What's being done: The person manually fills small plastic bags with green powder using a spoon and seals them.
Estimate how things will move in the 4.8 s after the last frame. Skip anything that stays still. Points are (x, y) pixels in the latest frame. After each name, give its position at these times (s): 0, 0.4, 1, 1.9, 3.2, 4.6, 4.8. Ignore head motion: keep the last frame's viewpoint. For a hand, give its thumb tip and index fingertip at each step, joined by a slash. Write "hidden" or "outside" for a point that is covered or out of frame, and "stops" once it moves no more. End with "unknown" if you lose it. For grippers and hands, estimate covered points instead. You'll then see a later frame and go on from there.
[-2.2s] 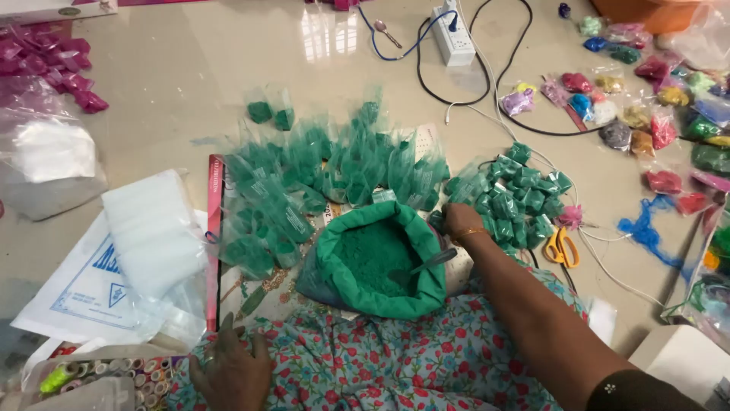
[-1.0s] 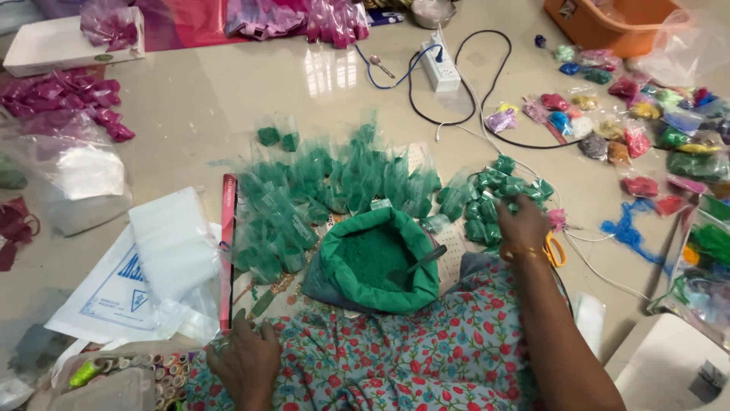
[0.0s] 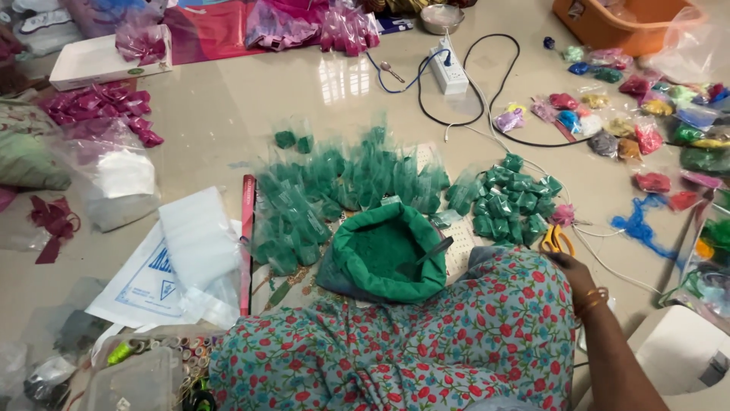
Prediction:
small clear plastic bag: hidden hidden hidden (213, 313) (239, 315) (375, 352) (383, 340)
right hand: (547, 261)/(544, 255) (495, 260)/(502, 258) (490, 260)/(503, 260) (487, 262)/(501, 262) (485, 265)/(501, 264) (400, 342)/(413, 333) (397, 356)/(404, 339)

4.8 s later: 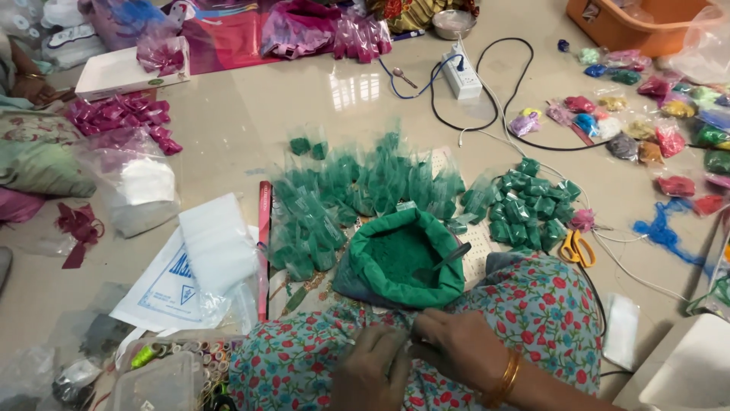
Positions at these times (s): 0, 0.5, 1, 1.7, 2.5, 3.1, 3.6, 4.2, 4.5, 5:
metal spoon: (446, 259) (446, 259) (446, 259) (446, 259) (446, 259) (446, 259) (433, 259) (423, 251) (420, 250) (413, 252)
small clear plastic bag: (401, 337) (380, 319) (376, 335) (402, 331) (387, 331) (377, 326) (356, 317) (338, 307) (337, 303) (340, 295)
left hand: (406, 352)/(402, 334) (376, 338)/(370, 339) (416, 363)/(412, 361) (443, 364)/(441, 355) (342, 318)/(361, 307) (325, 325)/(358, 306) (313, 323)/(347, 302) (298, 316)/(330, 295) stops
right hand: (416, 353)/(423, 335) (412, 356)/(404, 340) (422, 387)/(422, 382) (422, 372)/(398, 344) (430, 359)/(398, 344) (459, 237)/(462, 213) (444, 249)/(447, 226) (435, 253)/(429, 241) (430, 244)/(428, 237) (433, 240)/(432, 237)

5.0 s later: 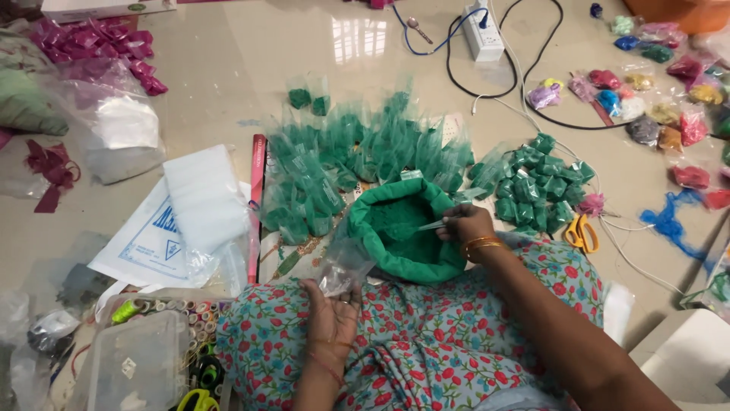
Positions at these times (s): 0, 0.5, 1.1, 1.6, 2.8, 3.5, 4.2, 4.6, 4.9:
metal spoon: (423, 228) (453, 206) (431, 209) (417, 206) (427, 234) (417, 218) (431, 231) (439, 238) (439, 238)
small clear plastic bag: (346, 267) (367, 234) (391, 224) (399, 216) (370, 230) (376, 232) (399, 243) (481, 185) (486, 197)
left hand: (303, 282)/(329, 264) (328, 238)/(347, 231) (350, 222)/(369, 220) (365, 216)/(396, 210) (335, 238)/(360, 228) (340, 239)/(363, 231) (363, 243)/(390, 239) (364, 244)/(371, 241) (333, 253)/(342, 251)
right hand: (447, 219)/(445, 215) (489, 196)/(484, 194) (457, 193)/(454, 190) (438, 207)/(428, 199) (451, 221)/(448, 220) (447, 221)/(443, 207) (420, 245)/(422, 234) (503, 179)/(498, 174) (500, 190)/(494, 186)

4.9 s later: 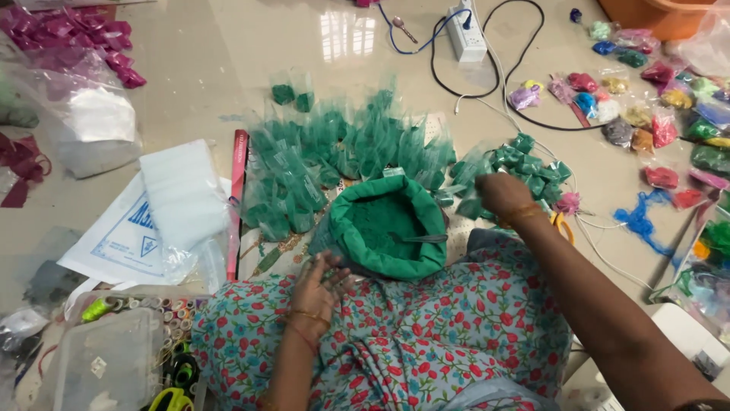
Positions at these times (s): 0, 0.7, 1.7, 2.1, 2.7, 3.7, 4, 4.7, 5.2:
small clear plastic bag: hidden hidden (197, 256) (200, 260) (367, 308) (405, 295) (416, 279) (402, 267) (383, 298)
left hand: (319, 258)/(328, 255) (262, 264)/(270, 260) (232, 273)/(202, 273) (191, 257)/(190, 263) (364, 297)/(359, 296) (400, 300)/(397, 283) (403, 312)/(404, 290) (387, 297)/(377, 297) (403, 314)/(390, 300)
right hand: (487, 193)/(481, 189) (488, 210)/(492, 202) (471, 210)/(474, 205) (463, 215)/(467, 210) (442, 244)/(434, 241) (411, 309)/(427, 298) (412, 315)/(422, 298) (418, 329)/(410, 311) (415, 345)/(395, 309)

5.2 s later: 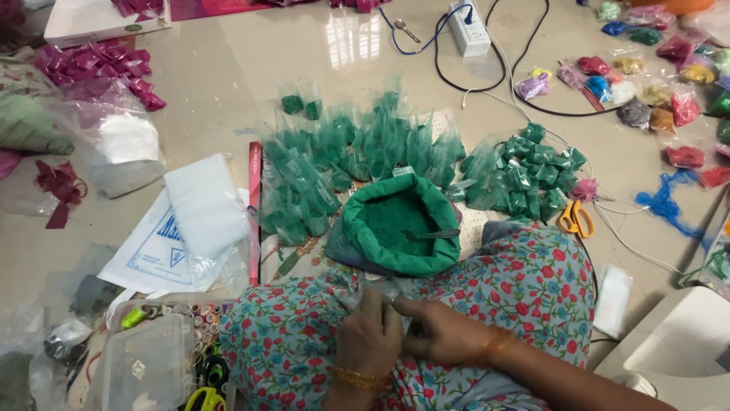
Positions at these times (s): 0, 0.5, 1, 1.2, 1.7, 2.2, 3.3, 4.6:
metal spoon: (433, 235) (433, 235) (433, 235) (433, 235) (433, 235) (430, 236) (387, 206) hidden
small clear plastic bag: (374, 295) (396, 301) (394, 317) (384, 308) (389, 310) (345, 295) (308, 276) (311, 272)
left hand: (394, 309)/(382, 296) (439, 349)/(434, 317) (357, 288)/(354, 275) (343, 287)/(355, 278) (339, 286)/(369, 283) (293, 294)/(326, 286) (283, 297)/(312, 281) (285, 292)/(311, 277)
right hand: (406, 339)/(386, 305) (426, 347)/(422, 332) (403, 364)/(396, 312) (423, 337)/(411, 324) (418, 346)/(399, 315) (443, 246)/(444, 222) (389, 203)/(388, 199) (429, 215)/(426, 209)

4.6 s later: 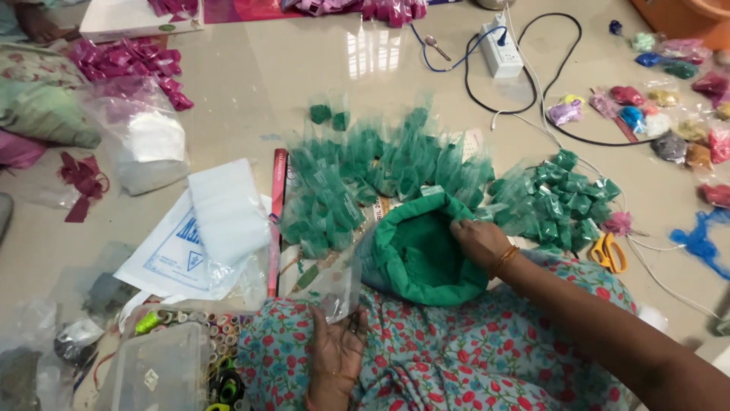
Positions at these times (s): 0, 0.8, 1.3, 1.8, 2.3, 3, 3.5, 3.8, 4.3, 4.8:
metal spoon: hidden (456, 260) (453, 260) (450, 260) (459, 247) (468, 234) (437, 236) (481, 196) (465, 246) (460, 246)
small clear plastic bag: (340, 290) (344, 293) (359, 294) (362, 296) (377, 284) (405, 249) (413, 237) (391, 240) (396, 246) (422, 258)
left hand: (314, 309)/(339, 295) (312, 311)/(348, 302) (318, 315)/(348, 297) (321, 315)/(351, 296) (333, 301)/(354, 289) (363, 260)/(373, 251) (382, 242)/(405, 241) (365, 248)/(391, 241) (376, 256)/(405, 249) (389, 260)/(417, 256)
right hand: (462, 236)/(458, 229) (471, 254)/(466, 250) (480, 247)/(475, 237) (465, 252)/(461, 249) (490, 239)/(484, 237) (506, 221)/(497, 219) (458, 237)/(448, 225) (525, 205)/(510, 189) (491, 236)/(483, 231) (453, 266)/(451, 244)

